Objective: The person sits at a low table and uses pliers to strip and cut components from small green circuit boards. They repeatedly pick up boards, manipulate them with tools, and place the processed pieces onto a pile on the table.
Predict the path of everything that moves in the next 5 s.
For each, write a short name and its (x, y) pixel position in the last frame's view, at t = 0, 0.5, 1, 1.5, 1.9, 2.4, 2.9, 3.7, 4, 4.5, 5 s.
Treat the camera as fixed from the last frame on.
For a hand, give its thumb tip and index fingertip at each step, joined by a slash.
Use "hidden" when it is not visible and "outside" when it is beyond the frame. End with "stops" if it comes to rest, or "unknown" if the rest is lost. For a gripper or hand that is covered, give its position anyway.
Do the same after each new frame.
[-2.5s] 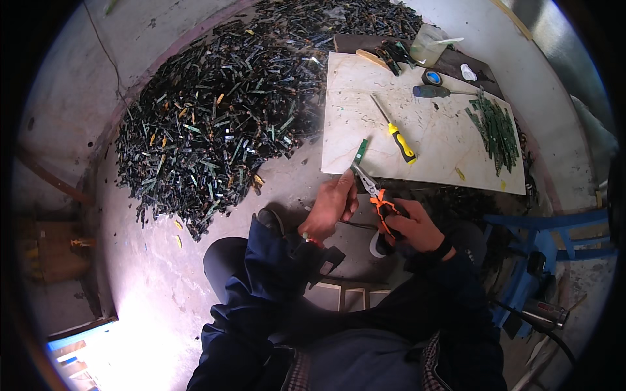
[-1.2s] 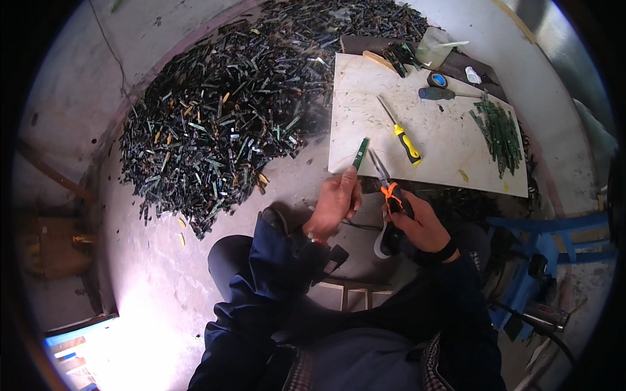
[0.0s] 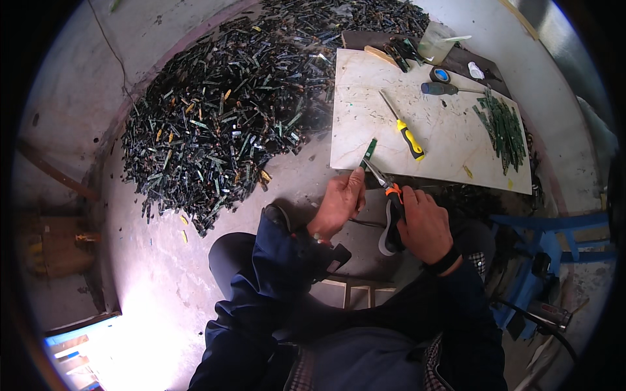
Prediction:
right hand: (405, 219)/(407, 194) (409, 221)/(395, 217) (403, 221)/(403, 195) (403, 219)/(406, 189) (399, 224)/(403, 196) (408, 223)/(385, 216) (402, 217)/(378, 220) (393, 222)/(396, 217) (406, 219)/(386, 216) (397, 223)/(403, 195) (397, 222)/(405, 194)

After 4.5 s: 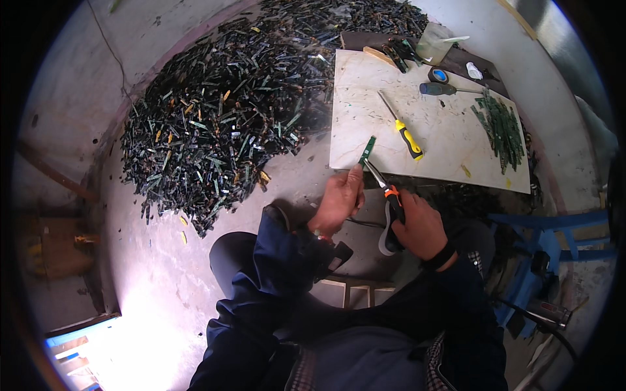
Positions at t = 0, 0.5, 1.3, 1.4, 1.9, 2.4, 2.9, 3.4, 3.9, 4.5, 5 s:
right hand: (397, 222)/(403, 194) (397, 222)/(405, 193) (405, 223)/(388, 221) (404, 224)/(386, 219) (400, 220)/(379, 218) (402, 219)/(379, 221) (392, 219)/(397, 213) (397, 219)/(382, 218) (399, 219)/(379, 218) (399, 208)/(381, 217) (405, 201)/(387, 213)

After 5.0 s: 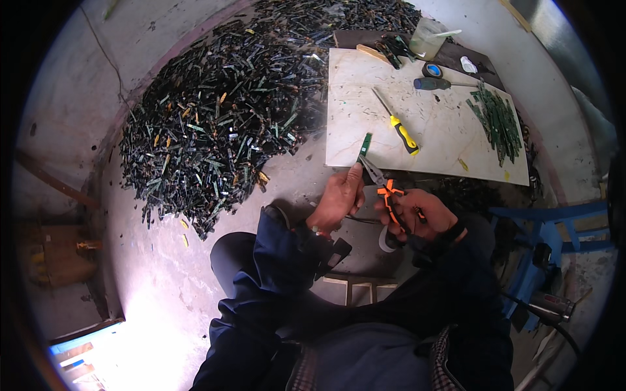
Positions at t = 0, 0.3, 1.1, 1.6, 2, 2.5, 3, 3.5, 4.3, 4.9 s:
left hand: (358, 162)/(359, 197) (359, 165)/(359, 194) (360, 165)/(359, 194) (363, 168)/(360, 196) stops
right hand: (401, 196)/(384, 209) (392, 205)/(387, 209) (397, 212)/(399, 206) (398, 213)/(406, 193) (397, 214)/(403, 196) (400, 213)/(405, 194) (403, 213)/(411, 187) (401, 212)/(412, 184) (398, 216)/(405, 205) (401, 211)/(408, 189)

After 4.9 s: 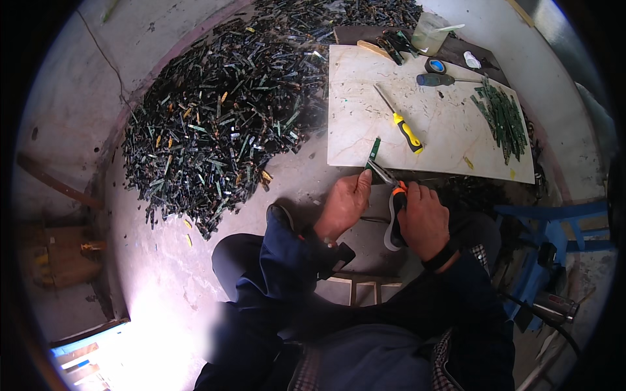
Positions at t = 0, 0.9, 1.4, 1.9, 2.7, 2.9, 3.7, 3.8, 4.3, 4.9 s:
orange and black needle-nose pliers: (400, 189) (397, 191) (407, 180) (396, 187) (394, 189) (394, 195) (397, 197) (394, 198) (387, 196) (388, 194)
right hand: (405, 211)/(413, 189) (401, 208)/(408, 202) (407, 201)/(408, 197) (405, 206)/(409, 190) (400, 204)/(405, 201) (398, 209)/(397, 216) (408, 207)/(387, 218) (406, 207)/(385, 219) (401, 204)/(377, 215) (400, 199)/(377, 214)

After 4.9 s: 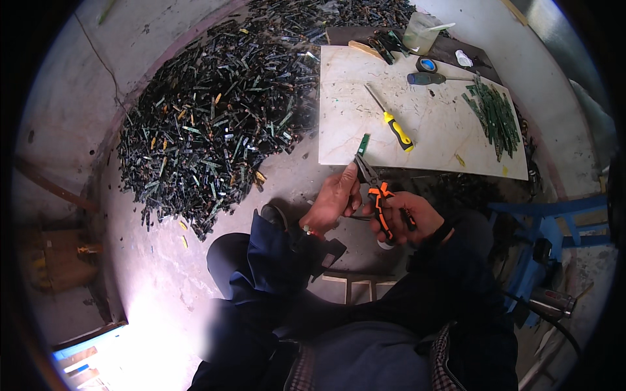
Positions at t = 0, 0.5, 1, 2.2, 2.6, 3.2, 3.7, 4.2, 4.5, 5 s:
right hand: (391, 197)/(369, 212) (386, 203)/(381, 213) (389, 208)/(384, 216) (386, 202)/(382, 215) (393, 198)/(402, 196) (395, 195)/(388, 211) (398, 200)/(384, 207) (393, 199)/(378, 211) (394, 197)/(378, 209) (387, 200)/(396, 196)

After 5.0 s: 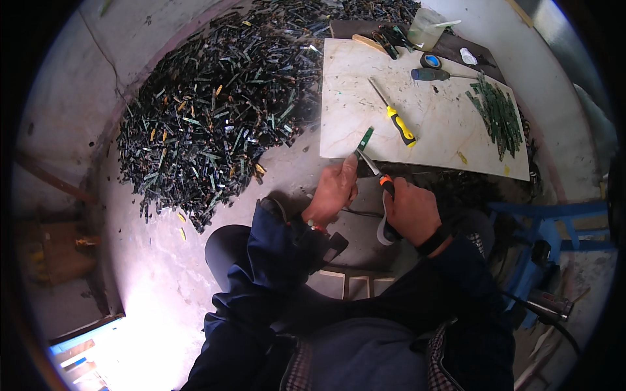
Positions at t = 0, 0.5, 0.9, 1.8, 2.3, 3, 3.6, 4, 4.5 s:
orange and black needle-nose pliers: (384, 181) (384, 188) (383, 188) (383, 184) (388, 184) (386, 186) (393, 180) (392, 174) (402, 175)
right hand: (388, 196)/(397, 192) (390, 196)/(380, 207) (392, 196)/(378, 208) (394, 189)/(379, 205) (390, 193)/(399, 193) (389, 197)/(385, 205) (399, 198)/(407, 194) (403, 189)/(408, 184) (412, 188)/(417, 179)

